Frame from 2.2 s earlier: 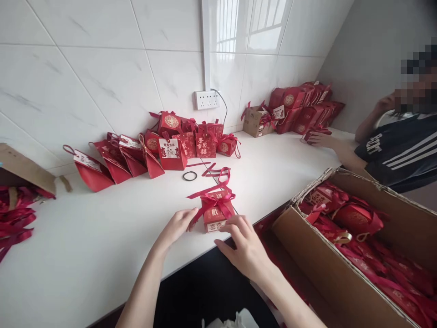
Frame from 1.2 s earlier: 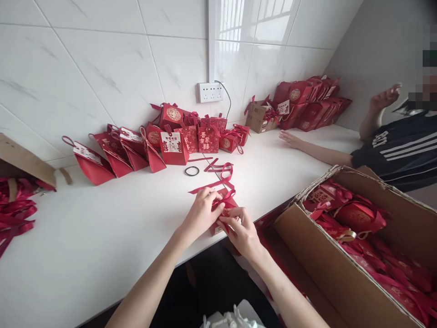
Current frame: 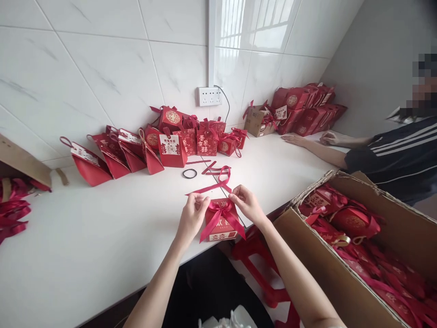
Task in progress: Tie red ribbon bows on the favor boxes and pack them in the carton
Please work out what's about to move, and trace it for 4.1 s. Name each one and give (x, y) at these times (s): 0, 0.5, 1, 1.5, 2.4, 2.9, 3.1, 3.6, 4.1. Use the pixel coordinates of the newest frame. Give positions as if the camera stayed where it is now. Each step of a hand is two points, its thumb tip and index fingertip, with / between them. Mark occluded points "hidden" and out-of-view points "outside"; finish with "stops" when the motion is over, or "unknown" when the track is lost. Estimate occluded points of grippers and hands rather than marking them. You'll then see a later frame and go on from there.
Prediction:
red favor box with gold characters and ribbon bow: (221, 220) (223, 220) (225, 216) (259, 218) (367, 238) (432, 261) outside outside outside
left hand: (209, 196)/(205, 203) (209, 204)/(203, 206) (216, 206)/(214, 209) (264, 241)/(267, 248) (392, 278)/(389, 287) unknown
right hand: (228, 194)/(233, 199) (231, 196)/(241, 211) (224, 236)/(235, 192) (257, 236)/(292, 200) (344, 253)/outside unknown

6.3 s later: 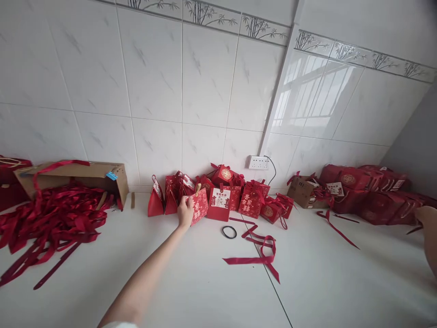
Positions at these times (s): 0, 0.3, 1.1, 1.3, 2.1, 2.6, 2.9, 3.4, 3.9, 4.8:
red floral triangular favor box with gold loop: (198, 205) (242, 286) (280, 309) (282, 311) (285, 316) (332, 312) outside outside outside hidden
left hand: (191, 195)/(193, 198) (226, 260)/(229, 262) (278, 278)/(277, 274) (276, 281)/(272, 281) (279, 284)/(290, 285) outside/(295, 286) outside/(329, 301) outside/(358, 310) outside/(345, 327) outside

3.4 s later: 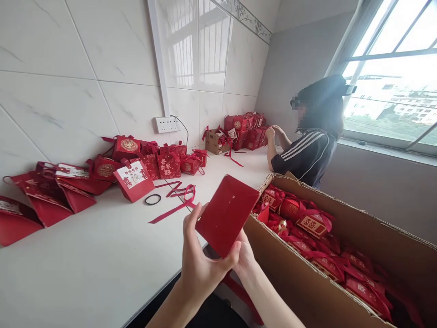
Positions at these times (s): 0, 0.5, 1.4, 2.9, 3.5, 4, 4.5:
red floral triangular favor box with gold loop: (227, 215) (250, 241) (356, 226) (293, 241) hidden hidden hidden
red triangular favor box with white couple label and window: (135, 180) (135, 180) (135, 180) (135, 180) (135, 183) (162, 228) (181, 236)
left hand: (232, 239)/(197, 204) (236, 259)/(206, 216) (263, 231)/(268, 221) (266, 247)/(276, 228) (123, 179)/(116, 176) (166, 239)/(168, 224) (164, 244)/(163, 229)
right hand: (235, 214)/(220, 215) (266, 222)/(265, 219) (373, 246)/(368, 254) unknown

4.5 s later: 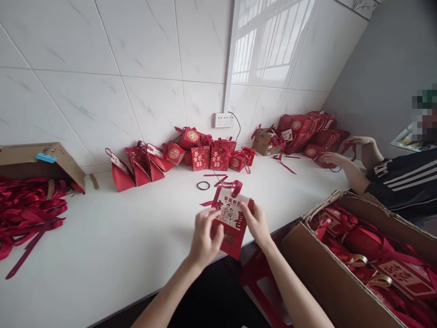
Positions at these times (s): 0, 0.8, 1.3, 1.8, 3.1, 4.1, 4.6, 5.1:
red triangular favor box with white couple label and window: (230, 221) (224, 222) (236, 203) (258, 218) (250, 207) (432, 313) outside outside
left hand: (220, 223)/(221, 210) (227, 201)/(229, 204) (241, 220)/(225, 196) (251, 248)/(232, 208) (239, 223)/(242, 220) (316, 252)/(328, 242) stops
right hand: (240, 200)/(239, 206) (229, 206)/(229, 209) (257, 193)/(248, 198) unknown

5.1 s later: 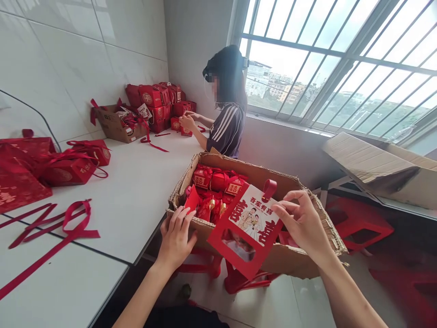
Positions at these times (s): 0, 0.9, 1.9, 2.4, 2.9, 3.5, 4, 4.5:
red favor box with round gold emblem, bow and cord handle: (71, 169) (71, 169) (71, 169) (74, 177) (68, 193) outside outside outside
left hand: (192, 228)/(195, 212) (192, 229)/(195, 213) (162, 250)/(166, 223) (132, 252)/(133, 244) (55, 292)/(44, 286) unknown
right hand: (274, 204)/(285, 203) (264, 205)/(266, 199) unknown

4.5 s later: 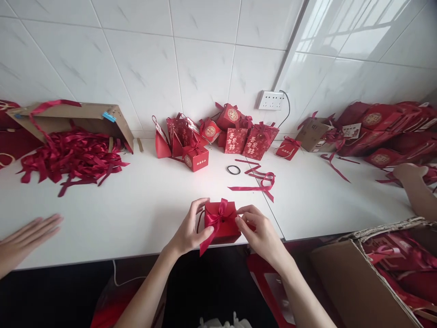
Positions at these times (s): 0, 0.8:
left hand: (212, 226)/(209, 202) (213, 213)/(205, 224)
right hand: (237, 216)/(242, 234) (224, 201)/(226, 205)

